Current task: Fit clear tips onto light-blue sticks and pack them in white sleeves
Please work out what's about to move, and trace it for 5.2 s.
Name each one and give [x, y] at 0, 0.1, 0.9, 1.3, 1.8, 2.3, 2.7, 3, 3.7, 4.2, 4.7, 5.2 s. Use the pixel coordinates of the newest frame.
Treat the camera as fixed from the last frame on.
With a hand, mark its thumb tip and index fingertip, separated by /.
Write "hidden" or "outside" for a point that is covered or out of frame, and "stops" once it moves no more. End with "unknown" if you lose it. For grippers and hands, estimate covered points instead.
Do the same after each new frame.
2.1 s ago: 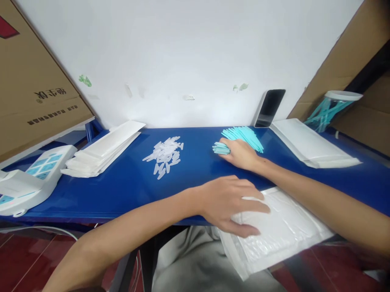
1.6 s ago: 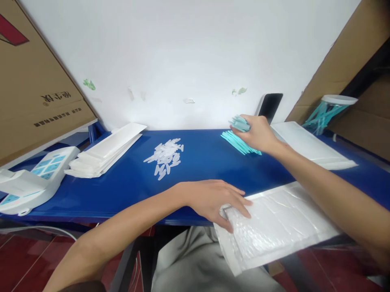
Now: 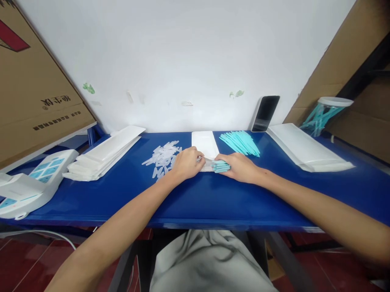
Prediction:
white padded sleeve: [205, 148] [204, 148] [195, 141] [194, 141] [198, 148] [198, 148] [197, 148] [198, 148] stops
bundle of light-blue sticks: [224, 167] [223, 167] [227, 161] [231, 162] [232, 162] [230, 164] [230, 166] [236, 172] [237, 167] [234, 165] [230, 163] [227, 162]
left hand: [202, 158]/[204, 158] [202, 158]/[204, 158] [209, 153]/[207, 159] [213, 157]/[212, 158] [211, 167]/[218, 152] [212, 165]/[222, 154] [212, 166]/[222, 154] [215, 169]/[222, 156] stops
right hand: [218, 170]/[216, 166] [217, 171]/[216, 166] [213, 166]/[219, 153] [216, 163]/[221, 148] [217, 161]/[224, 149] [220, 162]/[222, 154] [221, 164]/[222, 157] [222, 159]/[224, 149] [238, 176]/[248, 171] [238, 171]/[244, 171] [233, 168]/[234, 163] [225, 167]/[227, 161]

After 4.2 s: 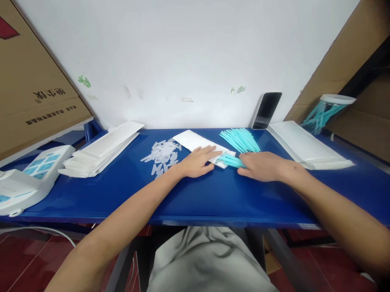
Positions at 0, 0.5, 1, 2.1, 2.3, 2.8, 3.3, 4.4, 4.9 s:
bundle of light-blue sticks: [234, 162] [230, 160] [227, 160] [222, 168] [223, 170] [221, 164] [219, 164] [212, 166] [216, 168]
left hand: [214, 165]/[223, 152] [214, 164]/[223, 150] [214, 167]/[224, 151] [208, 156]/[217, 152] [217, 160]/[219, 151] [214, 169]/[218, 153] [213, 164]/[218, 156] [219, 172]/[219, 154] [216, 165]/[216, 152]
right hand: [238, 168]/[244, 169] [233, 165]/[234, 160] [225, 164]/[227, 158] [229, 188]/[220, 168] [228, 188]/[220, 169] [221, 171]/[224, 164] [224, 173]/[219, 160] [223, 169]/[218, 161] [219, 169]/[219, 164]

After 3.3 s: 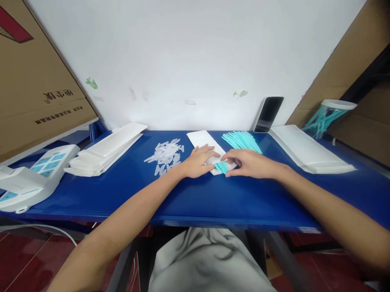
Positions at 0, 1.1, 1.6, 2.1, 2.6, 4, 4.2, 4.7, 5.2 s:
white padded sleeve: [207, 148] [208, 148] [208, 149] [209, 148] [209, 150] [234, 172] [241, 172] [284, 153] [310, 142]
left hand: [216, 166]/[220, 158] [220, 174]/[221, 156] [218, 167]/[218, 155] [214, 168]/[220, 159] [217, 160]/[218, 152] [218, 163]/[223, 155] [219, 161]/[223, 144] [212, 158]/[219, 156] [212, 161]/[216, 162]
right hand: [226, 175]/[221, 162] [225, 171]/[220, 163] [221, 171]/[221, 165] [220, 164]/[220, 163] [222, 159]/[220, 161] [225, 157]/[218, 150] [236, 159]/[228, 146] unknown

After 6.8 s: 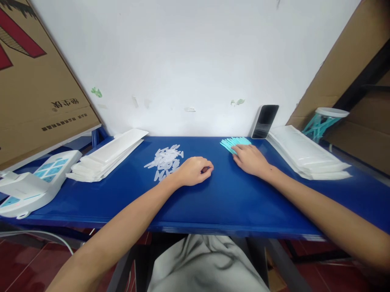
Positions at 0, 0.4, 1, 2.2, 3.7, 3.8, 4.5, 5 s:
bundle of light-blue sticks: hidden hidden [229, 149] [222, 156] [213, 168] [212, 168] [217, 169] [217, 168]
left hand: [210, 171]/[211, 175] [210, 171]/[211, 174] [210, 171]/[211, 174] [210, 171]/[211, 174] [194, 150]/[196, 152] [193, 150]/[195, 151] [201, 163]/[205, 162] [200, 163]/[204, 164]
right hand: [234, 154]/[232, 152] [233, 155]/[234, 156] [232, 155]/[229, 156] [226, 162]/[220, 150] [220, 171]/[211, 167] [220, 169]/[211, 165] stops

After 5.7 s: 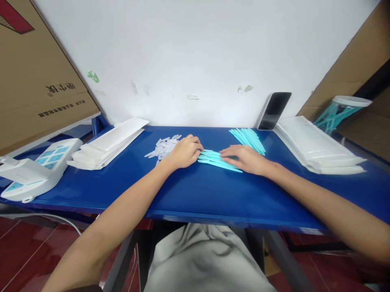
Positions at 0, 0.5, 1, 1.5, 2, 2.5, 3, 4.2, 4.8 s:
left hand: [198, 149]/[203, 153] [197, 147]/[201, 150] [199, 148]/[204, 149] [201, 149]/[206, 150] [203, 148]/[197, 154] [206, 154]/[207, 154] [206, 154]/[209, 151] [206, 151]/[203, 146] [206, 151]/[204, 144]

